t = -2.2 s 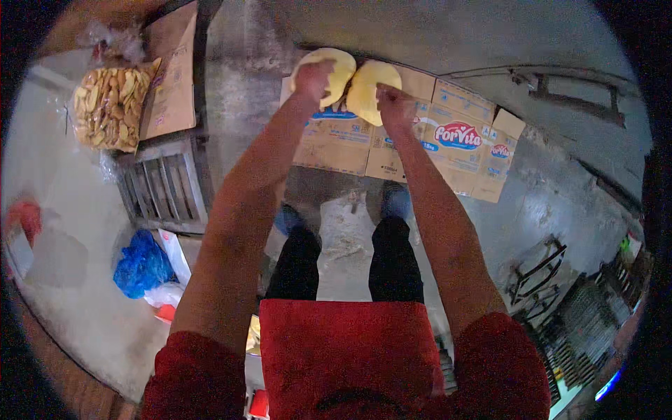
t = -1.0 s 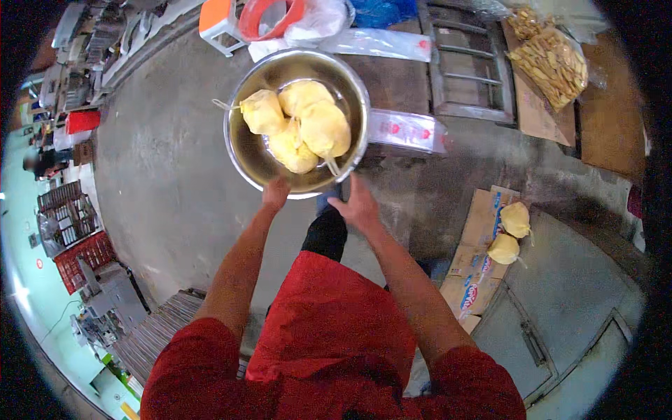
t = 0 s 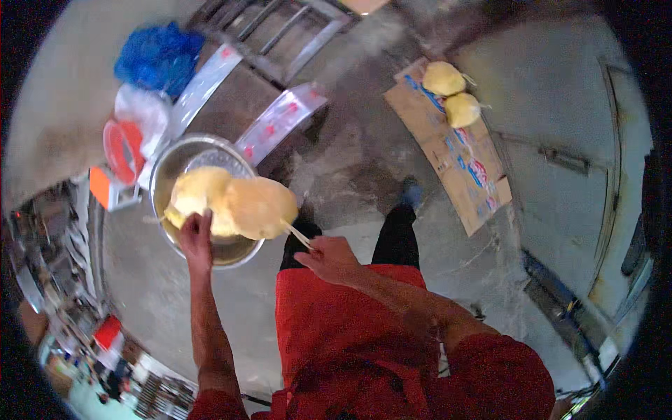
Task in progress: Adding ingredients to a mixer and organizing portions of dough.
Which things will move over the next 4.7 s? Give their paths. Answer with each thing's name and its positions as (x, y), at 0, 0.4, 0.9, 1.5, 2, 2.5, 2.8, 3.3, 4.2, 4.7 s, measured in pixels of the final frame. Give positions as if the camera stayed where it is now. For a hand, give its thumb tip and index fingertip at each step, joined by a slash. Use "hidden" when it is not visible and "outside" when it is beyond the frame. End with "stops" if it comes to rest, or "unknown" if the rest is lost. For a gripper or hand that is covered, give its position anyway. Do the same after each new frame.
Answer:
bagged yellow dough portion: (202, 195) (352, 165) (469, 156) (479, 132) (482, 140) stops
bagged yellow dough portion: (258, 207) (423, 189) (496, 188) (481, 166) (496, 167) stops
bagged yellow dough portion: (186, 212) (186, 212) (186, 212) (186, 212) (186, 212) (186, 212) (186, 212) (207, 199) (248, 209) (427, 129)
bagged yellow dough portion: (237, 211) (237, 211) (237, 211) (237, 211) (237, 211) (237, 211) (237, 211) (245, 208) (347, 197) (476, 169)
left hand: (210, 211)/(209, 229) (357, 196)/(342, 200) (481, 178)/(472, 173) (498, 148)/(492, 140) (479, 160)/(481, 153) (386, 202)/(382, 198) (278, 249)/(277, 246) (180, 211)/(178, 209) (204, 233)/(207, 245) (414, 126)/(398, 127)
right hand: (300, 257)/(321, 258) (423, 214)/(428, 221) (494, 209)/(497, 216) (499, 165)/(497, 172) (510, 171)/(506, 168) (430, 211)/(432, 207) (347, 220)/(347, 210) (228, 196)/(232, 181) (339, 265)/(344, 254) (459, 182)/(465, 179)

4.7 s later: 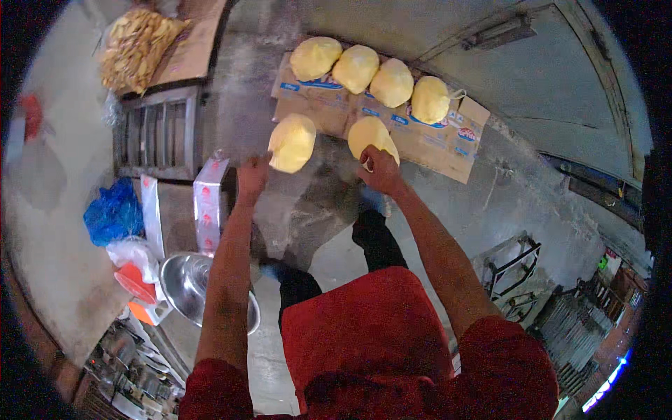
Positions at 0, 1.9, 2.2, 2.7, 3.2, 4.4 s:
bagged yellow dough portion: (292, 143) (325, 102) (325, 102) (325, 102) (364, 111) (493, 178)
bagged yellow dough portion: (372, 142) (396, 174) (445, 185) (474, 111) (483, 115) (477, 117)
left hand: (272, 155)/(266, 163) (275, 161)/(270, 155) (299, 92)/(284, 83) (291, 107)/(286, 102) (365, 122)/(357, 115) (475, 137)/(486, 130)
right hand: (363, 171)/(369, 162) (420, 169)/(424, 165) (450, 176)/(454, 175) (469, 134)/(475, 129) (417, 154)/(420, 137) (512, 173)/(518, 175)

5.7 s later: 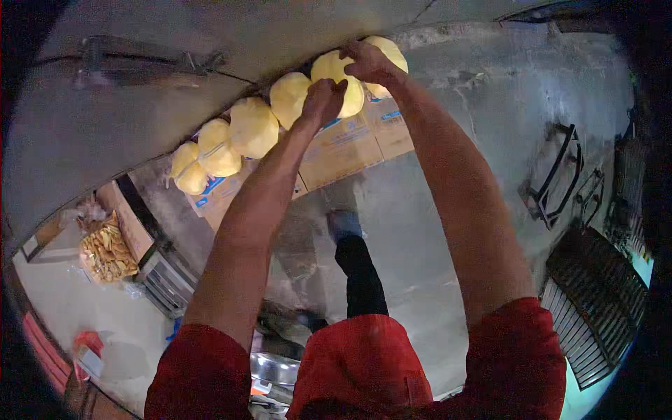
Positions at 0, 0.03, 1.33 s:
bagged yellow dough portion: (338, 82) (350, 82) (320, 131)
left hand: (344, 87)/(333, 95) (353, 89)/(340, 97) (327, 348)/(328, 349)
right hand: (350, 67)/(344, 53) (358, 69)/(352, 55) (399, 319)/(387, 299)

